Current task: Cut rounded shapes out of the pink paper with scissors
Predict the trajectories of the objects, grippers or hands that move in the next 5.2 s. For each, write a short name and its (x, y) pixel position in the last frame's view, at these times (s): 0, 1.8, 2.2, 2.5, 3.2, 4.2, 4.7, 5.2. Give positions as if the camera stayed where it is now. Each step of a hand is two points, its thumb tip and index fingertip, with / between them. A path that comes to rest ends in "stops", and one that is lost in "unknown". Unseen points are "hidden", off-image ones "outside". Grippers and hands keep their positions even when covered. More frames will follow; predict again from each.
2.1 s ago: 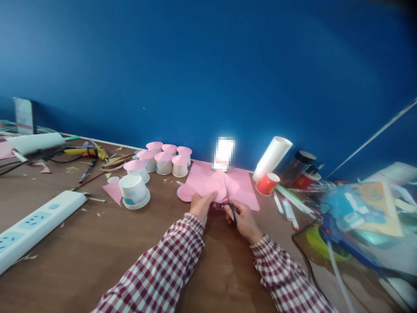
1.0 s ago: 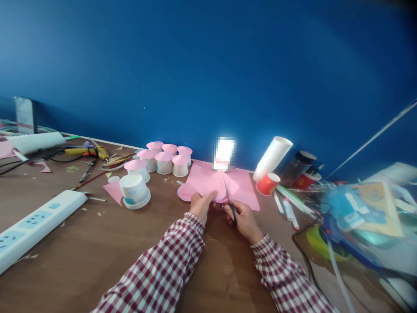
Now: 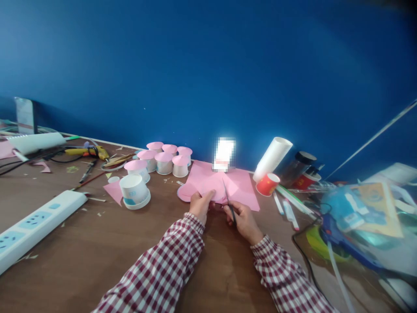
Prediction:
black-handled scissors: (229, 203) (230, 203) (230, 203) (230, 203) (229, 204) (233, 202) (237, 199) (237, 199)
right hand: (225, 208)/(223, 209) (226, 207)/(222, 207) (225, 207)/(222, 208) (225, 207)/(223, 209) (225, 209)/(222, 208) (228, 204)/(227, 207) (233, 199)/(229, 199) (233, 199)/(229, 199)

